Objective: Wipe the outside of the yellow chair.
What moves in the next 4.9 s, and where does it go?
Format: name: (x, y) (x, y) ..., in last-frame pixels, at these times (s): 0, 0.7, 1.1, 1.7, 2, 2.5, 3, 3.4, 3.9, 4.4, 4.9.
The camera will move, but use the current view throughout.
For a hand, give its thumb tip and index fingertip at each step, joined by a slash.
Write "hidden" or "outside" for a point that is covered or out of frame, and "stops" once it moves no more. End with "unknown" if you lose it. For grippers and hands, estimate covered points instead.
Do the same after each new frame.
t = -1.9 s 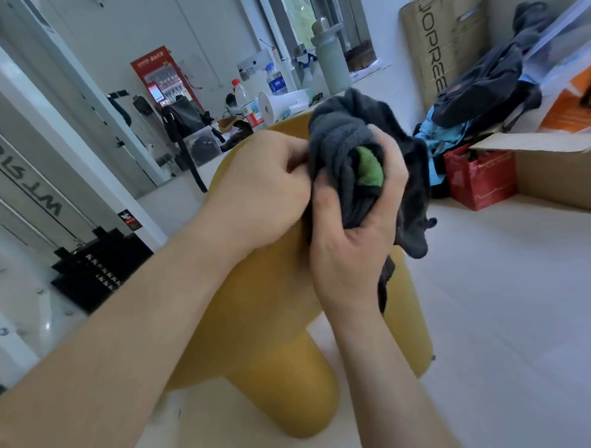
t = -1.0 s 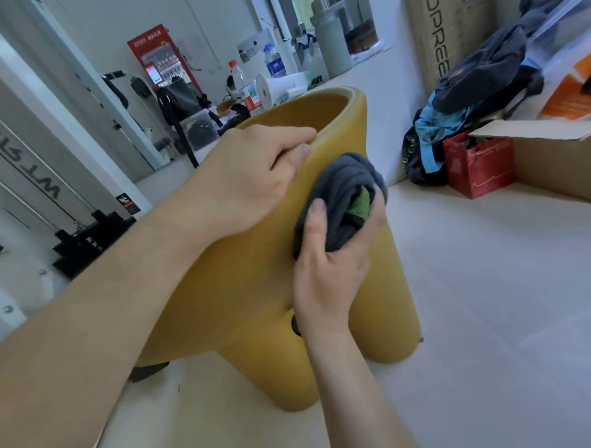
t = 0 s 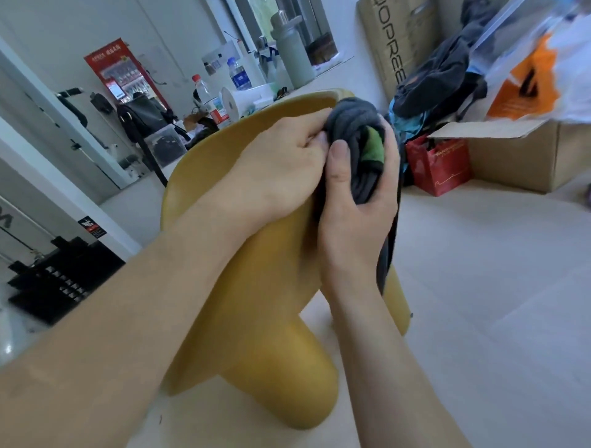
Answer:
yellow chair: (272, 254) (277, 251) (285, 255) (300, 254) (305, 247) (286, 256) (292, 253) (302, 255) (306, 259) (317, 250) (278, 214)
gray and green rag: (360, 152) (384, 226) (368, 187) (367, 214) (383, 275) (389, 154) (350, 252) (415, 275) (404, 277) (374, 223) (393, 190)
left hand: (330, 129)/(359, 117) (321, 121)/(339, 104) (311, 149)/(313, 125) (315, 147)/(314, 121) (318, 148)/(317, 122) (311, 155)/(333, 149) (314, 157)/(318, 122) (308, 169)/(312, 127) (337, 157)/(344, 115) (332, 205)/(307, 158) (372, 143)/(350, 111)
right hand: (339, 146)/(377, 118) (322, 198)/(363, 162) (331, 170)/(373, 136) (360, 200)/(387, 186) (358, 234)/(375, 242) (324, 141)/(332, 119) (376, 213)/(366, 208) (357, 222)/(375, 213) (365, 209)/(386, 192) (370, 207)/(383, 198) (384, 191)/(400, 167)

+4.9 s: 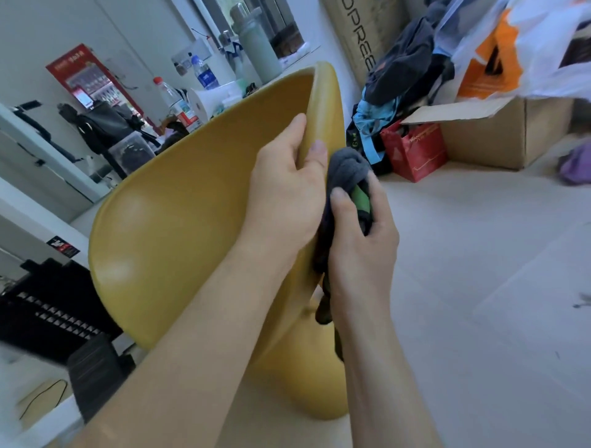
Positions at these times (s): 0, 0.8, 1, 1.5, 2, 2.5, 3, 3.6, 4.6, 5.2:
yellow chair: (226, 226) (216, 228) (219, 229) (229, 218) (225, 228) (250, 218) (249, 235) (253, 221) (267, 217) (271, 221)
gray and green rag: (346, 189) (391, 241) (389, 291) (388, 290) (358, 233) (372, 195) (388, 250) (411, 266) (392, 228) (359, 302)
left hand: (317, 142)/(294, 109) (304, 157)/(300, 130) (312, 161)/(302, 127) (310, 216)/(296, 175) (311, 198)/(302, 161) (333, 173)/(325, 141) (341, 224)/(323, 182) (343, 246)/(333, 209) (369, 215)/(366, 186) (347, 259)/(355, 232)
right hand: (335, 192)/(352, 165) (325, 173)/(352, 148) (345, 227)/(352, 220) (350, 213)/(348, 208) (346, 221)/(359, 206) (363, 199)/(383, 168) (362, 215)/(373, 196) (360, 194)/(367, 183) (387, 230)/(401, 211) (401, 213)/(411, 193)

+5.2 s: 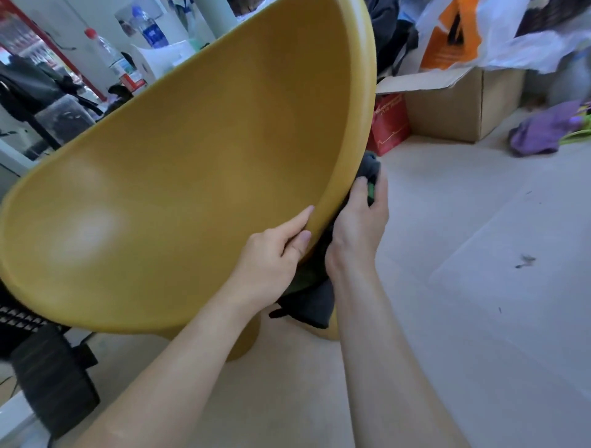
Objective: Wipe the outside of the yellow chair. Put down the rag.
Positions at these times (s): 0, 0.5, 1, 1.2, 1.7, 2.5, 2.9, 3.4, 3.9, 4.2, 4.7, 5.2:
yellow chair: (222, 189) (231, 187) (226, 192) (226, 187) (212, 197) (221, 198) (222, 198) (210, 193) (210, 176) stops
gray and green rag: (319, 272) (373, 164) (325, 255) (362, 206) (345, 260) (333, 307) (337, 282) (326, 233) (277, 267) (252, 285) (210, 312) (11, 151)
left hand: (305, 228)/(313, 200) (324, 207)/(331, 179) (306, 259)/(308, 219) (283, 282)/(291, 241) (269, 313)/(281, 271) (212, 331)/(217, 298) (221, 317)/(225, 300) (238, 267)/(239, 254) (221, 217)/(233, 221) (208, 250)/(224, 243) (151, 279)/(148, 292) (17, 223)/(75, 269)
right hand: (360, 178)/(371, 158) (376, 160)/(390, 136) (361, 200)/(369, 182) (359, 187)/(366, 179) (375, 147)/(375, 134) (331, 243)/(332, 252) (329, 221)/(337, 231) (314, 184)/(313, 194) (248, 185)/(247, 186) (212, 214)/(233, 215) (296, 246)/(279, 242) outside

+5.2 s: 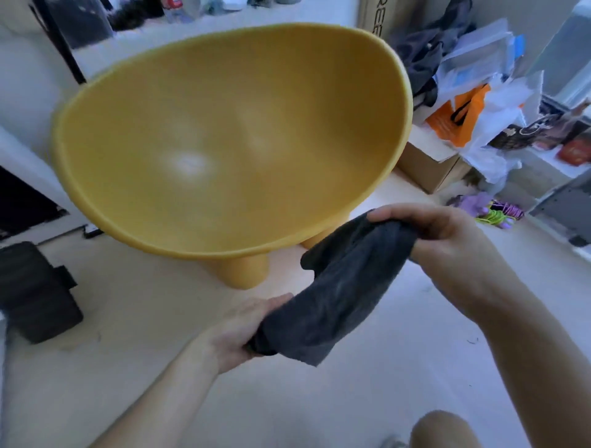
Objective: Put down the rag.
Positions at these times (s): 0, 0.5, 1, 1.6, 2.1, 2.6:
gray and green rag: (337, 286) hidden hidden outside outside outside

